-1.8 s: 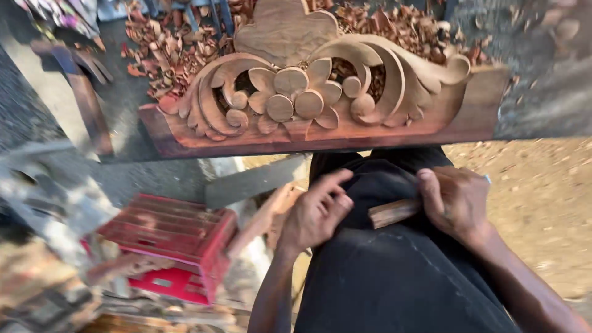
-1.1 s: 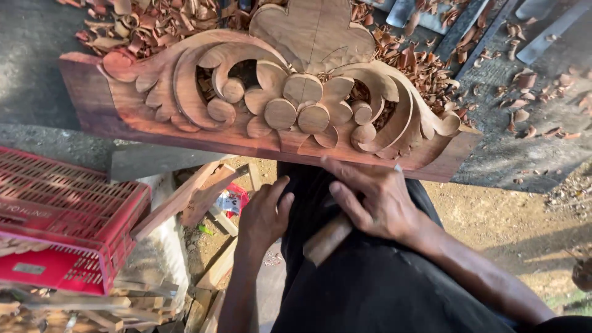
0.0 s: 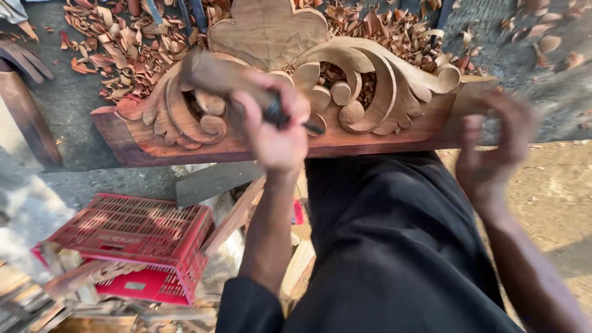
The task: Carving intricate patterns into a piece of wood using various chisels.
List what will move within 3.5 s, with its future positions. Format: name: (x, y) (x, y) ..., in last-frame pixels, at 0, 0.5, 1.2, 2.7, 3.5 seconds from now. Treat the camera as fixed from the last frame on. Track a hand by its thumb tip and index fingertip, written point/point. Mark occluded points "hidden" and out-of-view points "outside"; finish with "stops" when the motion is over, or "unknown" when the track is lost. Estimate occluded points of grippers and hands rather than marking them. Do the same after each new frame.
wooden-handled chisel: (256, 95) (286, 85) (286, 82) (178, 190) (143, 212)
left hand: (236, 104)/(268, 85) (272, 104)/(299, 71) (276, 91)/(310, 72) (139, 186)/(192, 174) (144, 213)/(163, 199)
right hand: (471, 113)/(485, 100) (473, 103)/(490, 72) (481, 102)/(499, 75) (349, 155)/(357, 122) outside

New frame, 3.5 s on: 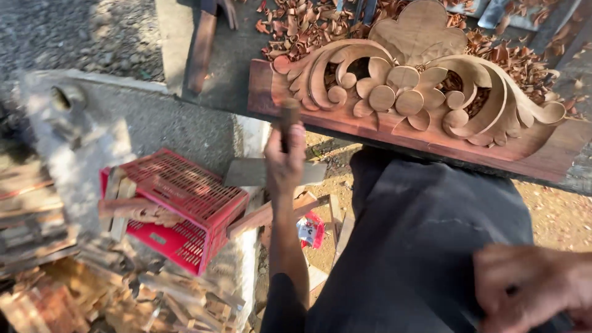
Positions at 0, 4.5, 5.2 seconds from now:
wooden-handled chisel: (290, 132) (314, 10) (309, 21)
left hand: (297, 128)/(302, 130) outside outside
right hand: outside/(482, 325) (370, 114)/(363, 123) (371, 177)/(364, 177)

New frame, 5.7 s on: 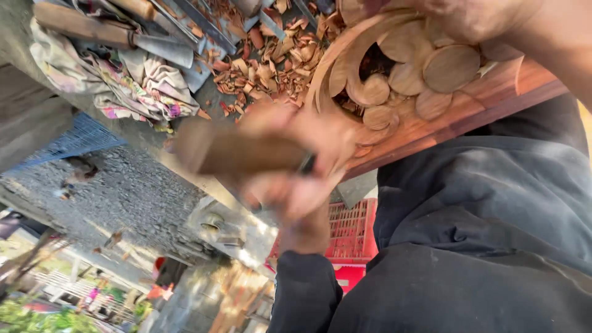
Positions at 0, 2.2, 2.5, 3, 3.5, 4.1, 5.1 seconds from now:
wooden-handled chisel: (273, 155) (261, 250) (295, 252) (321, 228) (319, 239) (313, 243) (306, 243)
left hand: (300, 154)/(320, 78) (257, 260)/(265, 210) (300, 284)/(279, 267) (326, 244)/(323, 228) (319, 248)/(319, 240) (314, 253)/(316, 244) (301, 255)/(305, 243)
right hand: (567, 121)/(541, 121) (306, 87)/(298, 86) (293, 245)/(302, 232) (309, 231)/(317, 218) (304, 235)/(317, 224) (300, 243)/(309, 230) (294, 239)/(302, 230)

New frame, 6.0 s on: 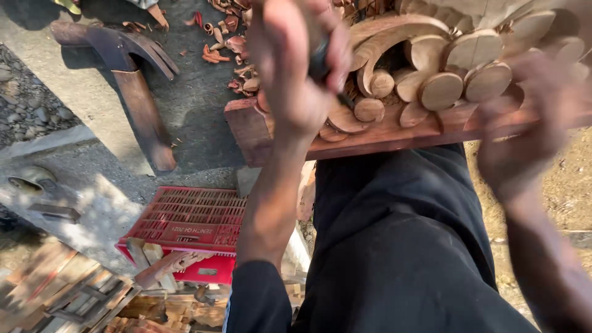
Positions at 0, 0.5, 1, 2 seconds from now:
wooden-handled chisel: (313, 51) (399, 3) (254, 61) outside
left hand: (288, 31)/(324, 22) outside (191, 79)/(298, 47) outside

